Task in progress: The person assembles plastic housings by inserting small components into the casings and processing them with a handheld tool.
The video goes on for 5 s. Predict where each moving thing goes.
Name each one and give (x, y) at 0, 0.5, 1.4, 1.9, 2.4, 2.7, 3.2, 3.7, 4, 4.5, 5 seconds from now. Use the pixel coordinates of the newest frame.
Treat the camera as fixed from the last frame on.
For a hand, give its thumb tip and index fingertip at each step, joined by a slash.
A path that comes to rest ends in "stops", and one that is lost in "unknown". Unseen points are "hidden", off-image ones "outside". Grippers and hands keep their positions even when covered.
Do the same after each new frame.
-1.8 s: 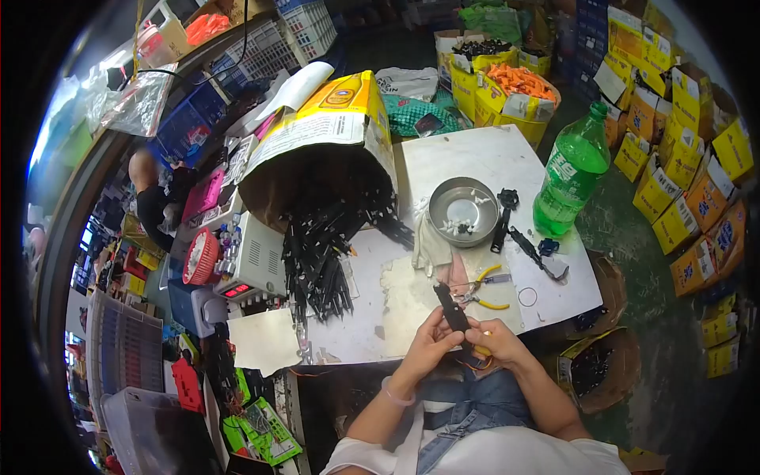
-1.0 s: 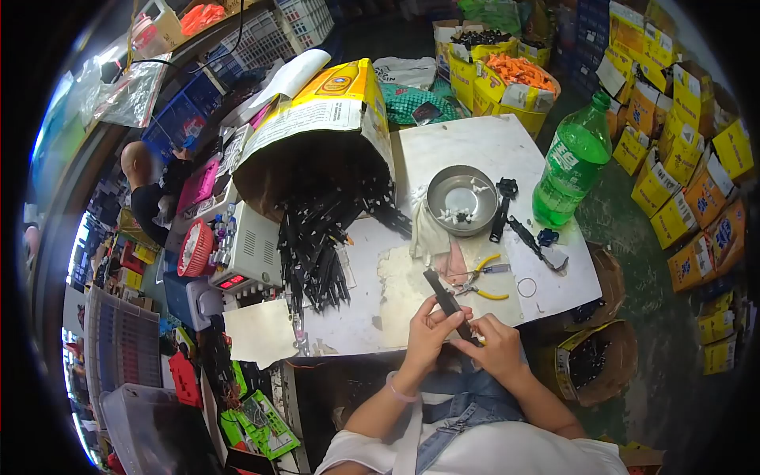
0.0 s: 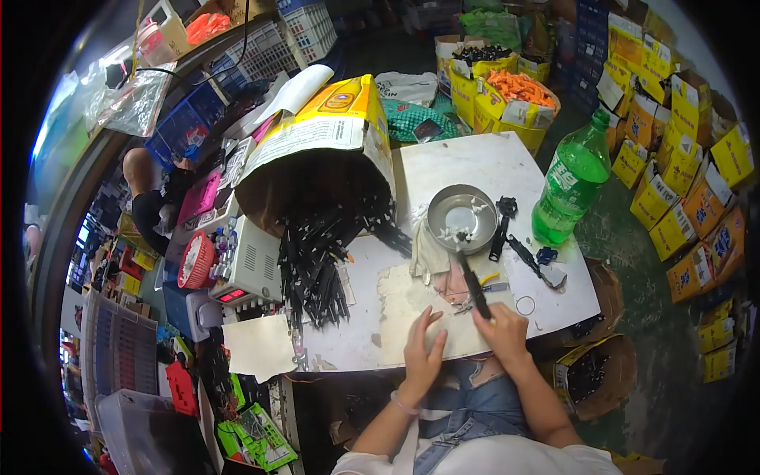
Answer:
yellow test plug with orange wire: (497, 346) (505, 341) (540, 334) (559, 329) (586, 335) (577, 338) (551, 340) (535, 347) (487, 336) hidden hidden
black plastic housing: (475, 289) (484, 268) (485, 265) (559, 279) hidden hidden hidden hidden hidden hidden hidden
black plastic housing: hidden hidden hidden hidden hidden hidden hidden (371, 276) (428, 318) (444, 321) (455, 292)
left hand: (443, 331)/(428, 307) (436, 328)/(439, 318) unknown
right hand: (476, 314)/(488, 316) (484, 289)/(495, 296) (486, 288)/(499, 292) (565, 300)/(554, 318) (603, 310)/(588, 319) (594, 311)/(578, 322) (565, 308)/(552, 323) (545, 315)/(532, 332) (467, 337)/(487, 330) (448, 336)/(467, 329) (461, 318)/(472, 315)

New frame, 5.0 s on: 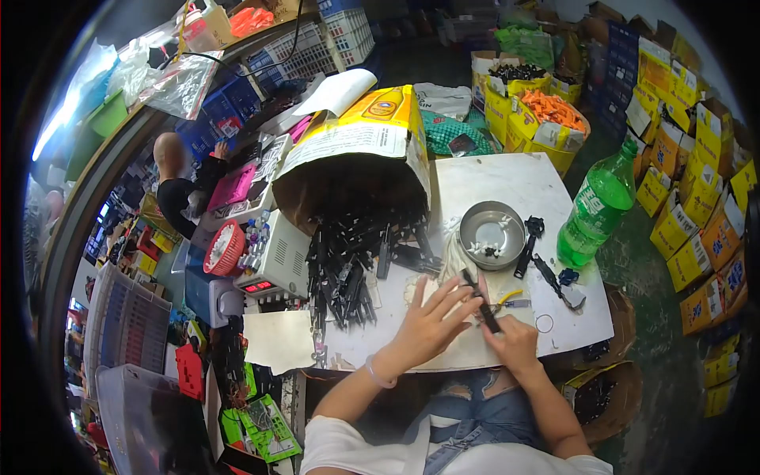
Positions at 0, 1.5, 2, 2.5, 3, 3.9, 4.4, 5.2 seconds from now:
yellow test plug with orange wire: hidden hidden (546, 328) (593, 416) hidden hidden (611, 367) hidden
black plastic housing: (482, 303) (510, 281) (555, 276) (626, 400) hidden hidden hidden hidden
black plastic housing: hidden (455, 338) (458, 335) (457, 338) (484, 336) (509, 280) (643, 325) hidden
black plastic housing: hidden hidden hidden hidden hidden (414, 272) (446, 339) (470, 324)
left hand: (462, 323)/(476, 297) (454, 340)/(463, 321) (463, 346)/(463, 324) (458, 342)/(456, 321) (499, 344)/(490, 320) (401, 274)/(402, 266) (435, 334)/(450, 333) (486, 336)/(467, 313)
right hand: (484, 329)/(495, 327) (508, 301)/(520, 307) (554, 303)/(542, 317) (614, 404)/(599, 408) (487, 363)/(501, 360) (509, 301)/(517, 304) (633, 347)/(617, 354) (474, 356)/(487, 354)

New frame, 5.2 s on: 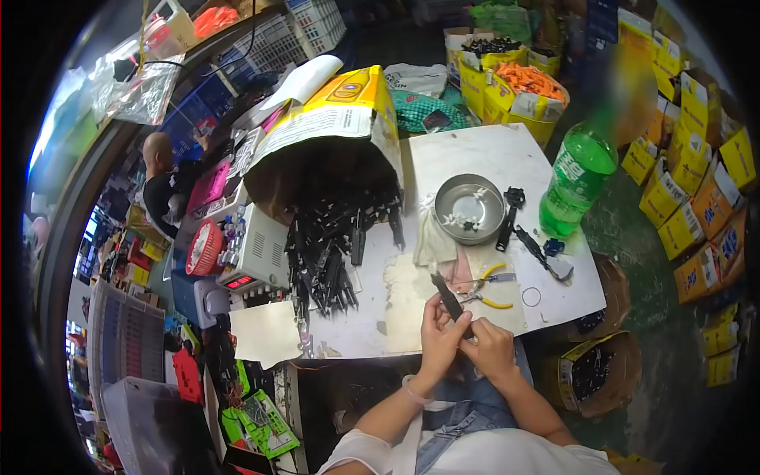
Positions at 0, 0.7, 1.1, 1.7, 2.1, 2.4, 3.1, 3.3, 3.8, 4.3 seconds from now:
yellow test plug with orange wire: hidden hidden hidden hidden (578, 350) (605, 326) hidden hidden hidden hidden
black plastic housing: (451, 303) (490, 255) (488, 255) (500, 252) (596, 302) (623, 297) hidden hidden hidden hidden
black plastic housing: hidden (388, 219) (387, 298) (393, 315) (401, 315) (424, 310) (443, 307) (442, 303) (491, 256) (490, 258)
black plastic housing: (357, 241) (357, 241) (357, 241) (357, 241) (357, 241) (357, 241) (357, 241) (357, 241) (357, 227) (418, 289)
left hand: (468, 314)/(447, 291) (389, 228)/(375, 219) (400, 307)/(396, 290) (394, 324)/(389, 313) (393, 331)/(386, 331) (433, 329)/(432, 311) (460, 321)/(445, 301) (455, 317)/(441, 297) (363, 246)/(353, 226) (424, 297)/(414, 276)
right hand: (458, 336)/(471, 332) (490, 279)/(501, 284) (489, 278)/(500, 285) (498, 275)/(505, 281) (589, 325)/(577, 339) (625, 301)/(606, 315) (451, 343)/(465, 337) (450, 341)/(462, 336) (491, 277)/(500, 282) (490, 281)/(499, 285)

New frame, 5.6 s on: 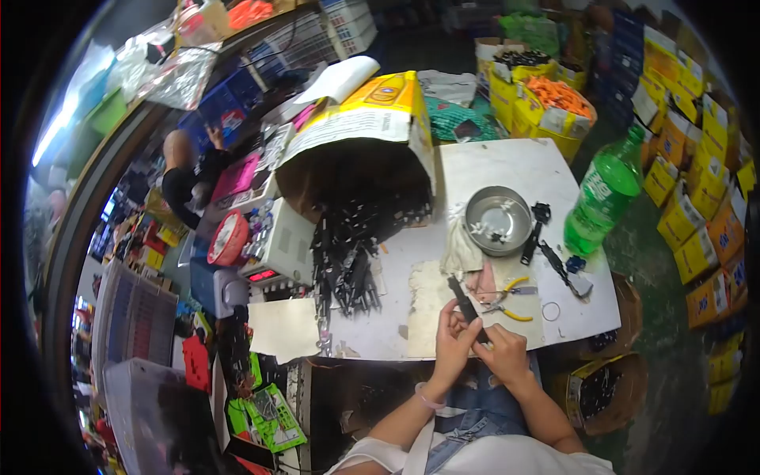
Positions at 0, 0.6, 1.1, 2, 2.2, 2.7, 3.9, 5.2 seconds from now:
black plastic housing: (467, 308) (515, 269) (516, 269) (643, 341) hidden hidden hidden hidden
black plastic housing: hidden (349, 250) (441, 304) (432, 322) (469, 318) (454, 309) (514, 270) (570, 277)
black plastic housing: hidden hidden hidden hidden hidden hidden (360, 276) (456, 315)
left hand: (479, 321)/(459, 298) (351, 263)/(348, 248) (429, 329)/(442, 319) (439, 335)/(442, 318) (480, 333)/(476, 313) (468, 321)/(455, 302) (350, 285)/(370, 277) (456, 322)/(461, 303)
right hand: (473, 340)/(485, 338) (513, 291)/(523, 297) (515, 290)/(523, 296) (626, 349)/(608, 350) (525, 358)/(532, 361) (462, 342)/(475, 338) (513, 296)/(521, 300) (560, 302)/(558, 316)

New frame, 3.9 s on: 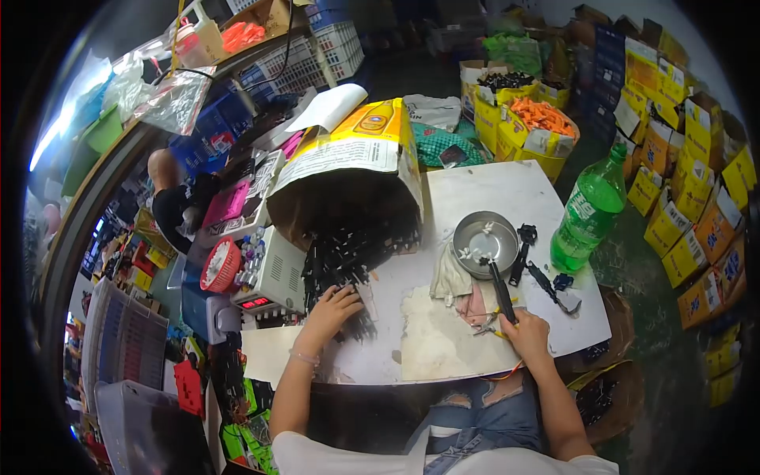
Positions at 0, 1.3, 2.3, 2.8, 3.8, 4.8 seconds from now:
black plastic housing: (502, 292) (558, 295) hidden hidden hidden hidden
black plastic housing: (351, 303) (447, 338) (475, 345) (504, 321) (505, 290) (506, 288)
black plastic housing: hidden hidden hidden (347, 247) (428, 326) (388, 330)
left hand: (343, 312)/(361, 304) (448, 345)/(452, 326) (489, 352)/(477, 335) (352, 262)/(349, 249) (424, 334)/(422, 318) (401, 328)/(386, 312)
right hand: (503, 316)/(511, 320) (549, 319)/(548, 333) (478, 376)/(494, 373) (503, 346)/(513, 348) (504, 311)/(514, 316) (505, 308)/(513, 315)

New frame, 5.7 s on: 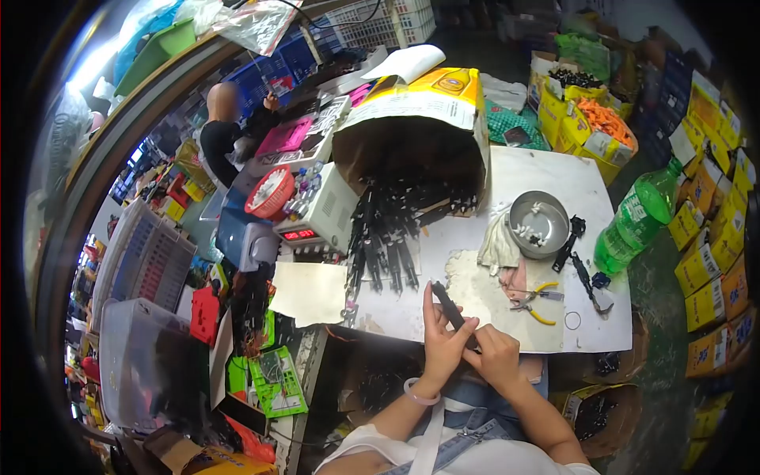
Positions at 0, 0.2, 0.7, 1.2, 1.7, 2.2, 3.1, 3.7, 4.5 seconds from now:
black plastic housing: (454, 313) (463, 311) (554, 269) (552, 272) (551, 272) (552, 271) (623, 317) hidden hidden
black plastic housing: hidden hidden hidden (434, 213) (459, 275) (480, 284) (478, 299) (519, 306) (550, 275)
left hand: (476, 321)/(428, 286) (483, 318)/(442, 284) (415, 235)/(422, 226) (419, 229)/(424, 222) (481, 304)/(492, 296) (477, 302)/(473, 288) (481, 314)/(480, 290) (530, 321)/(517, 296) (414, 272)/(423, 250)
right hand: (462, 347)/(476, 337) (471, 345)/(483, 337) (550, 288)/(559, 297) (547, 291)/(555, 299) (547, 291)/(555, 299) (547, 290)/(556, 298) (609, 339)/(594, 347) (514, 339)/(529, 334) (544, 298)/(552, 305)

